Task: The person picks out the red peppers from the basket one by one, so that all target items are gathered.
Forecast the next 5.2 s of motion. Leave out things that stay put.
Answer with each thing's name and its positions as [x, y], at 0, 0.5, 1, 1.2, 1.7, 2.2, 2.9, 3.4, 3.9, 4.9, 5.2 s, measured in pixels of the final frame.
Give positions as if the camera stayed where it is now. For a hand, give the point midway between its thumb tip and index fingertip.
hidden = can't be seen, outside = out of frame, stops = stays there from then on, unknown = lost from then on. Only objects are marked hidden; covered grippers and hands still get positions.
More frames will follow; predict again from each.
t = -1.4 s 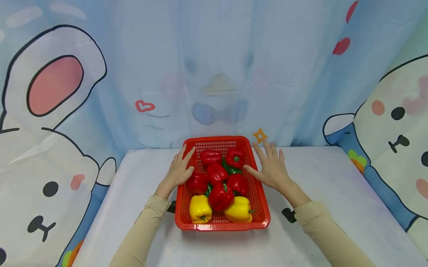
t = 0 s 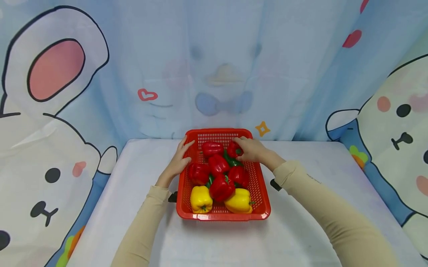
red bell pepper: [234, 150] [234, 149] [235, 151] [234, 148] [249, 131] [276, 133] [287, 148] stops
right hand: [245, 148] [245, 147] [244, 149] [244, 146] [259, 130] [286, 131] [302, 144] [298, 145] [301, 141] [238, 141] [216, 159]

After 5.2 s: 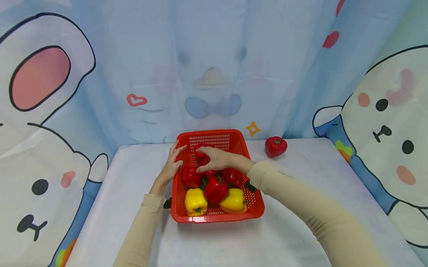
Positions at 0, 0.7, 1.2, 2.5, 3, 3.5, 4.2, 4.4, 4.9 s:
red bell pepper: [191, 177] [191, 176] [192, 172] [264, 128] [297, 128] [301, 141] [297, 151] stops
right hand: [209, 160] [205, 174] [207, 171] [276, 126] [307, 126] [311, 139] [307, 148] [307, 148] [308, 145]

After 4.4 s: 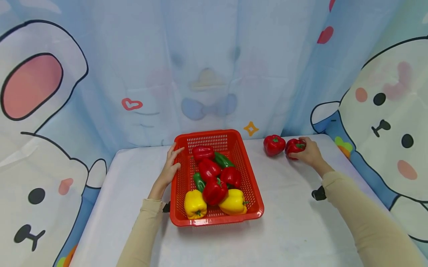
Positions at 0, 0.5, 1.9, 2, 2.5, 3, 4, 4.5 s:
red bell pepper: hidden hidden [201, 153] [201, 153] [194, 155] [197, 154] [244, 132] [288, 130]
right hand: [305, 146] [306, 142] [216, 148] [215, 149] [206, 152] [208, 151] [256, 131] [302, 130]

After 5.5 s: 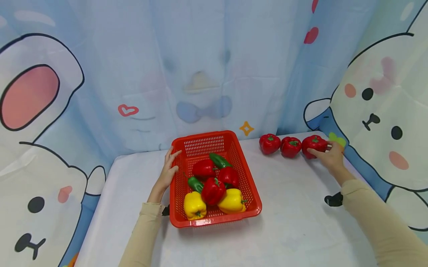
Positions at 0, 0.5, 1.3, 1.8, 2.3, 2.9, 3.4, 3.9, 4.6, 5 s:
red bell pepper: [203, 168] [203, 168] [203, 168] [203, 168] [203, 168] [203, 168] [199, 170] [199, 169] [201, 155] [207, 153]
right hand: [328, 144] [326, 146] [328, 147] [324, 139] [277, 134] [218, 153] [210, 164] [211, 165] [214, 150] [218, 149]

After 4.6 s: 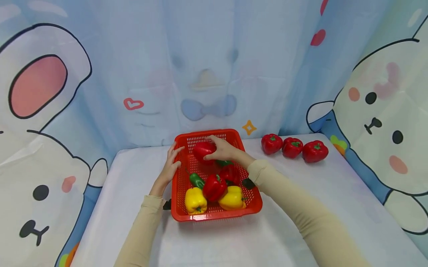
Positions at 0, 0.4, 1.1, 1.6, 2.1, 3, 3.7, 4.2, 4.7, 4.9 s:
red bell pepper: [204, 151] [210, 150] [242, 142] [268, 155] [273, 160] [272, 161] [277, 161] stops
right hand: [217, 148] [220, 146] [251, 137] [275, 152] [280, 159] [280, 159] [283, 158] [279, 151] [247, 159] [235, 171]

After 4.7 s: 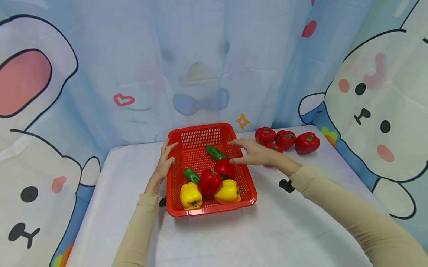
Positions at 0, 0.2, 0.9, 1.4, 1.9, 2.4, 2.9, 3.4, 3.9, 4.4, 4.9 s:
red bell pepper: [209, 182] [209, 182] [210, 181] [215, 173] [235, 157] [274, 149] [296, 152] [297, 155] [294, 157] [291, 157] [289, 160]
right hand: [241, 153] [229, 166] [221, 177] [224, 171] [245, 153] [284, 143] [306, 146] [307, 150] [303, 154] [300, 154] [300, 147]

